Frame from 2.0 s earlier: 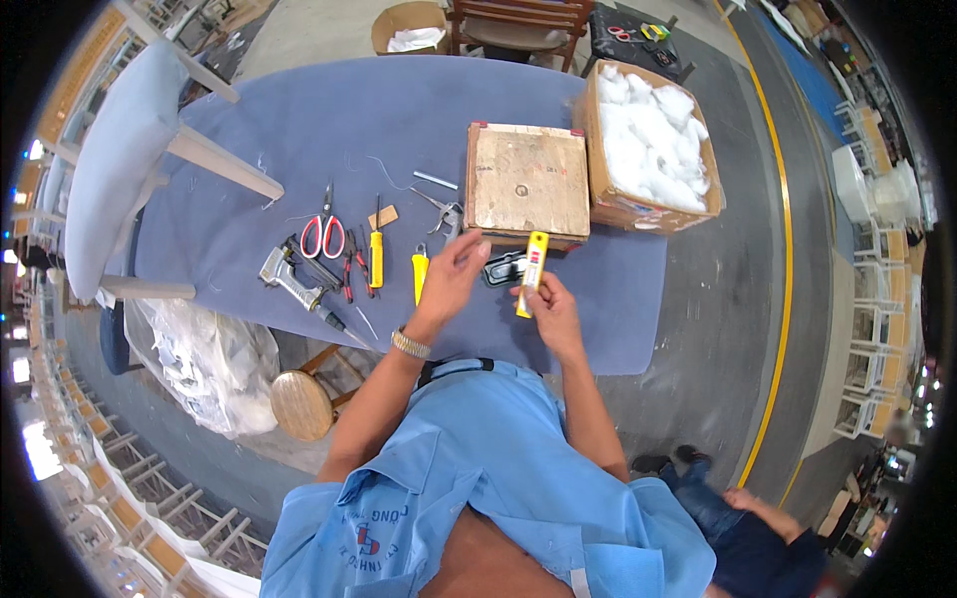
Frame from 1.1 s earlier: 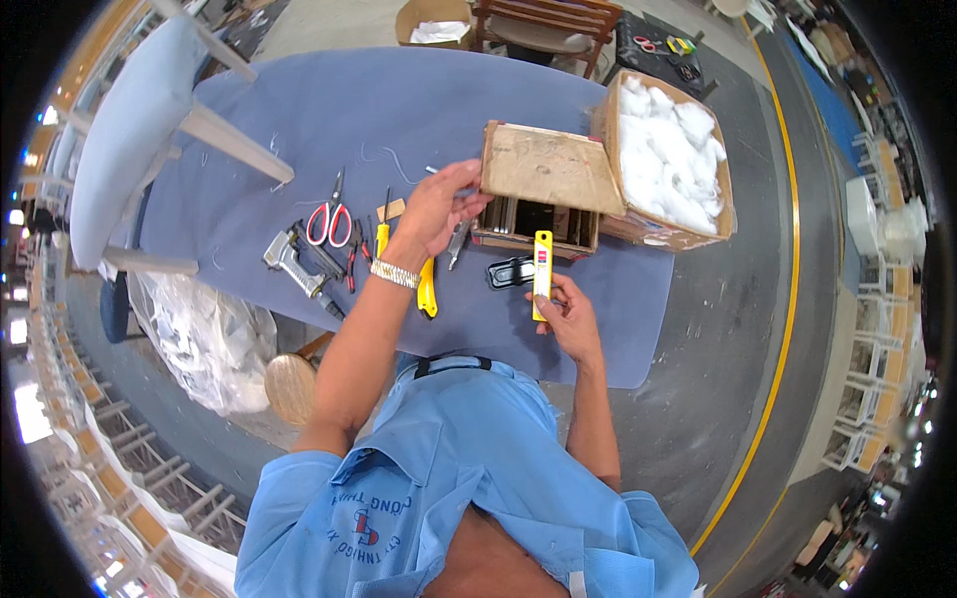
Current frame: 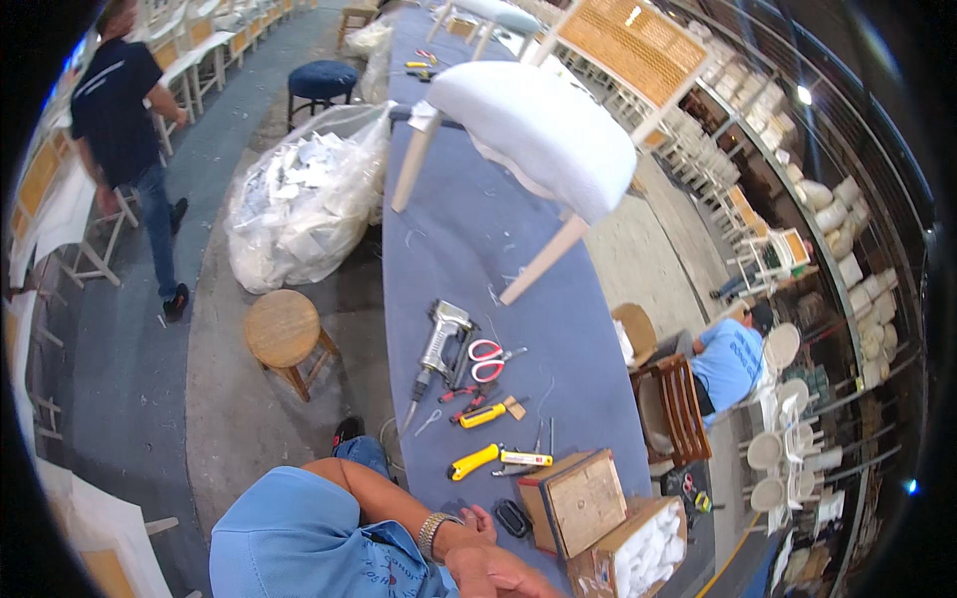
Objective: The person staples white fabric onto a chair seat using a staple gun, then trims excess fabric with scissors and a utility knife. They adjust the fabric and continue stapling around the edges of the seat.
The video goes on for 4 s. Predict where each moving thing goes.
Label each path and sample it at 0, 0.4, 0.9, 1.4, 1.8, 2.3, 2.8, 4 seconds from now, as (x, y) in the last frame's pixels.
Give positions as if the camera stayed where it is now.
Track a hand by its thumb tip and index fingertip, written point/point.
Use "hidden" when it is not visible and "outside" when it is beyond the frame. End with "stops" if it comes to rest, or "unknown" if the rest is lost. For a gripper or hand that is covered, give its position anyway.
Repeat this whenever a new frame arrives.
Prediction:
yellow utility knife: (474, 462) (474, 462) (482, 476) (419, 368) (388, 267) (430, 208) (450, 97) (444, 215)
white fabric scrap: hidden hidden hidden (423, 113) (423, 113) (423, 113) (430, 119) (409, 129)
left hand: outside (327, 597)/outside (82, 437)/(167, 496) (170, 309)/(250, 332) (301, 204)/(353, 216) (381, 166)/(393, 173) (417, 141)/(418, 141) (406, 126)/(408, 122)
right hand: (468, 513)/(472, 507) (472, 469)/(491, 464) (483, 467)/(486, 468) (439, 386)/(449, 376) (404, 298)/(409, 290) (444, 251)/(440, 247) (438, 154)/(450, 153) (418, 241)/(444, 241)

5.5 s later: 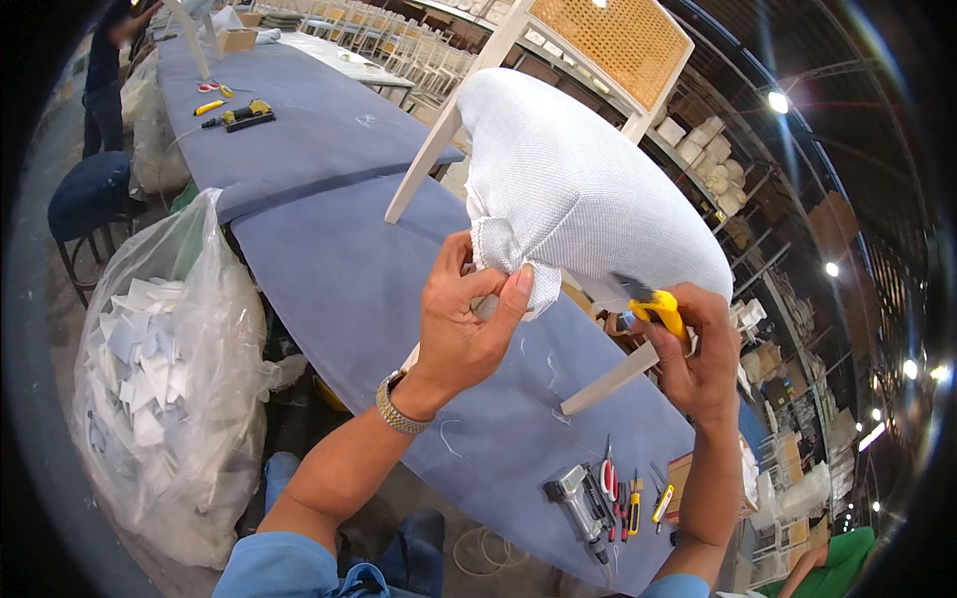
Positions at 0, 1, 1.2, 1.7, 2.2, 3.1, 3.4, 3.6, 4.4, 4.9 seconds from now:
yellow utility knife: (656, 308) (582, 292) (582, 289) (579, 285) (578, 286) (605, 302) (652, 405) (654, 428) (677, 393) (573, 290)
white fabric scrap: (516, 272) (509, 278) (509, 274) (509, 269) (507, 268) (512, 275) (510, 295) (521, 294) (508, 290) (512, 303)
left hand: (533, 281)/(519, 295) (527, 292)/(518, 304) (530, 291)/(522, 303) (524, 288)/(521, 293) (519, 293)/(513, 293) (512, 292)/(502, 300) (480, 301)/(472, 298) (474, 279)/(498, 248) (499, 294)/(498, 281) (494, 306)/(504, 295)
right hand: (643, 328)/(658, 292) (582, 305)/(599, 295) (584, 301)/(600, 293) (586, 295)/(600, 287) (592, 296)/(598, 285) (618, 321)/(620, 305) (645, 414)/(661, 404) (646, 440)/(659, 423) (660, 399)/(667, 383) (580, 305)/(591, 292)

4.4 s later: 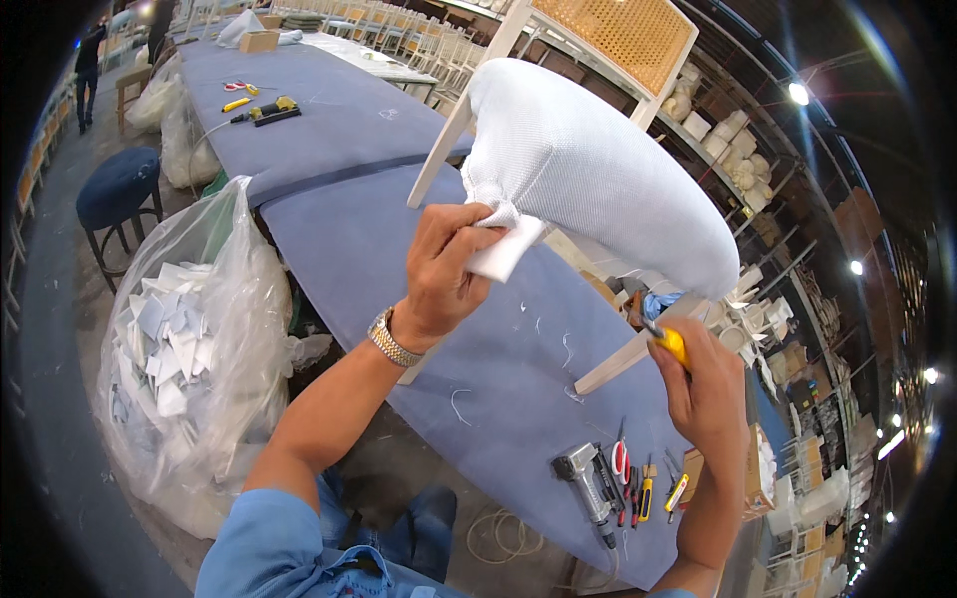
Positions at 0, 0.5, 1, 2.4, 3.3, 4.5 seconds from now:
yellow utility knife: (670, 344) (563, 243) (562, 242) (573, 241) (652, 467) (671, 272)
white fabric scrap: (505, 245) (509, 257) (509, 258) (482, 236) (262, 332) hidden
left hand: (499, 251)/(495, 236) (494, 262)/(500, 248) (499, 266)/(499, 248) (485, 239)/(481, 227) (273, 335)/(264, 319) (432, 276)/(472, 293)
right hand: (653, 350)/(659, 333) (570, 257)/(580, 244) (576, 254)/(582, 247) (588, 248)/(594, 244) (643, 454)/(654, 467) (701, 250)/(682, 244)

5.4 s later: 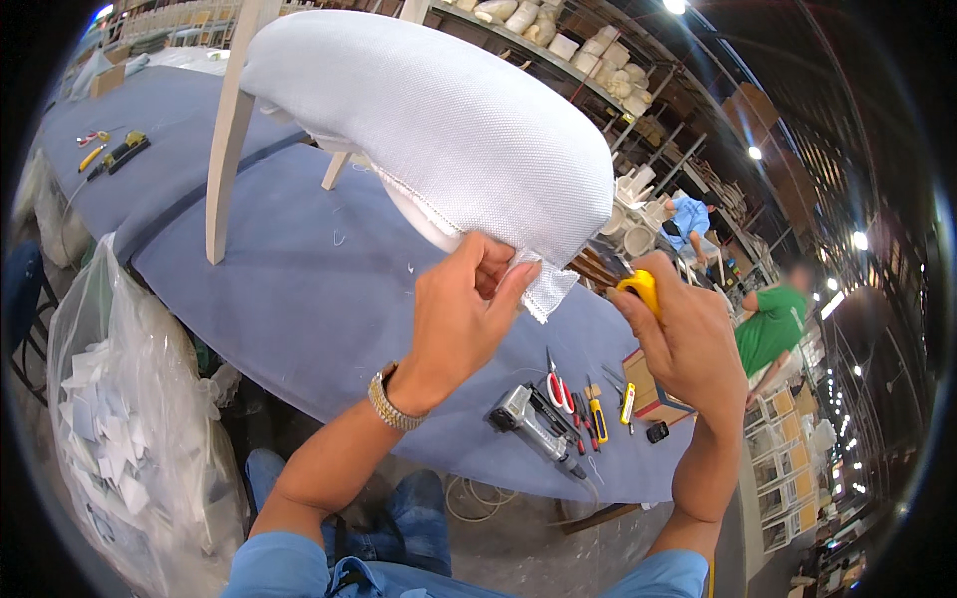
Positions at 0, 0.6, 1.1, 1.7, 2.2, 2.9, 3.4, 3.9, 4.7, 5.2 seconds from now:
yellow utility knife: (640, 287) (581, 281) (582, 275) (578, 281) (584, 286) (601, 286) (604, 291) (586, 290) (595, 300) (590, 297)
left hand: (529, 266)/(513, 268) (529, 275)/(515, 254) (533, 276)/(519, 248) (525, 276)/(520, 270) (524, 281)/(516, 281) (539, 287)/(525, 281) (544, 283)/(529, 275) (538, 289)/(526, 284) (524, 309)/(517, 302) (503, 316)/(499, 308)
right hand: (616, 299)/(639, 285) (576, 294)/(602, 285) (578, 290)/(603, 281) (580, 293)/(604, 288) (588, 301)/(613, 292) (594, 297)/(619, 287) (600, 303)/(628, 298) (595, 301)/(615, 298) (605, 313)/(625, 309) (593, 307)/(612, 300)

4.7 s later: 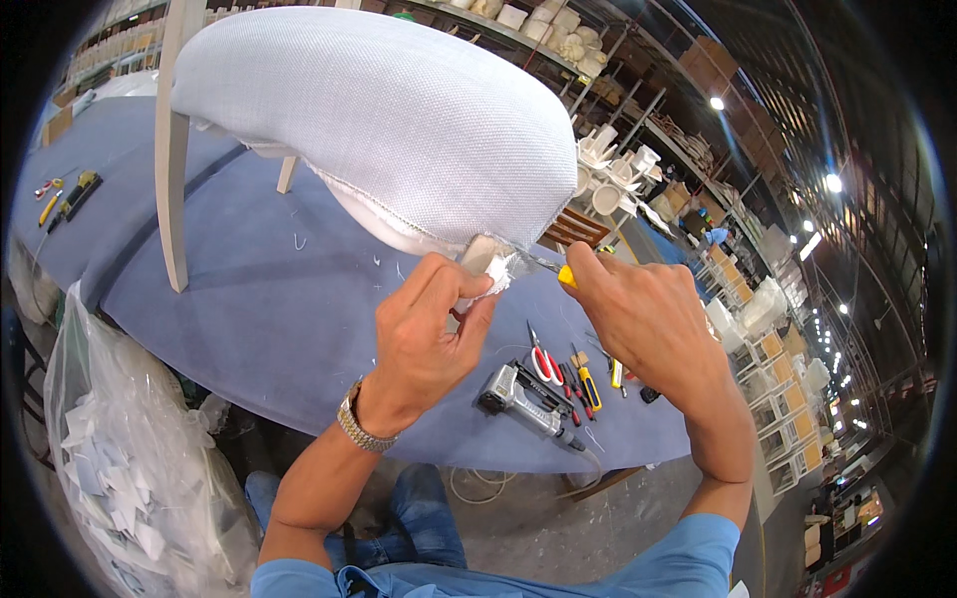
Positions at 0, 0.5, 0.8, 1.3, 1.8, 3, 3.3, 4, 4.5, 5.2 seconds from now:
yellow utility knife: (567, 275) (563, 270) (559, 269) (557, 265) (581, 264) (548, 256) (566, 259) (568, 358) (590, 381) (590, 381)
white upholstered chair with cane back: (396, 123) (396, 123) (396, 123) (396, 123) (396, 123) (396, 123) (396, 123) (396, 123) (396, 123) (421, 129)
silver pneumatic staple gun: (525, 402) (525, 402) (525, 402) (525, 402) (525, 402) (525, 402) (525, 402) (525, 402) (505, 392) (528, 369)
white fabric scrap: (498, 274) (489, 281) (491, 279) (487, 270) (456, 270) (465, 270) (457, 272) hidden hidden hidden
left hand: (490, 295)/(481, 289) (469, 306)/(462, 299) (496, 281)/(491, 254) (489, 267)/(492, 255) (465, 253)/(455, 250) (475, 259)/(469, 255) (472, 263)/(463, 258) (153, 435)/(149, 438) (58, 443)/(49, 451) (393, 337)/(370, 261)
right hand: (579, 287)/(601, 280) (566, 281)/(585, 271) (548, 279)/(573, 267) (548, 281)/(566, 263) (562, 277)/(577, 261) (572, 276)/(571, 258) (575, 272)/(581, 257) (566, 364)/(572, 349) (527, 408)/(530, 390) (524, 397)/(540, 382)

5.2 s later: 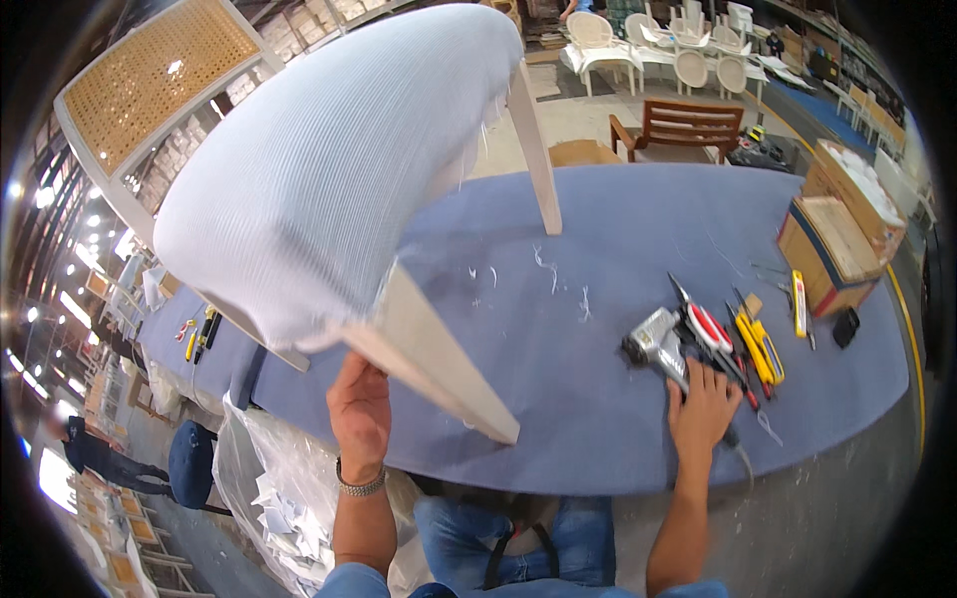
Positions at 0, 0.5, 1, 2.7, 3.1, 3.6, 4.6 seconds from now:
white upholstered chair with cane back: (336, 172) (212, 158) (146, 203) (355, 12) (370, 32) (323, 10) outside
silver pneumatic staple gun: (667, 354) (670, 350) (689, 378) stops
left hand: (355, 429)/(375, 325) (406, 435)/(382, 403) (109, 441)/(138, 429) (190, 126)/(210, 152) (198, 148)/(212, 198) (193, 166)/(185, 201) (546, 12)/outside
right hand: (675, 385)/(693, 360) (688, 356)/(700, 343) (453, 94)/(471, 62) outside outside unknown

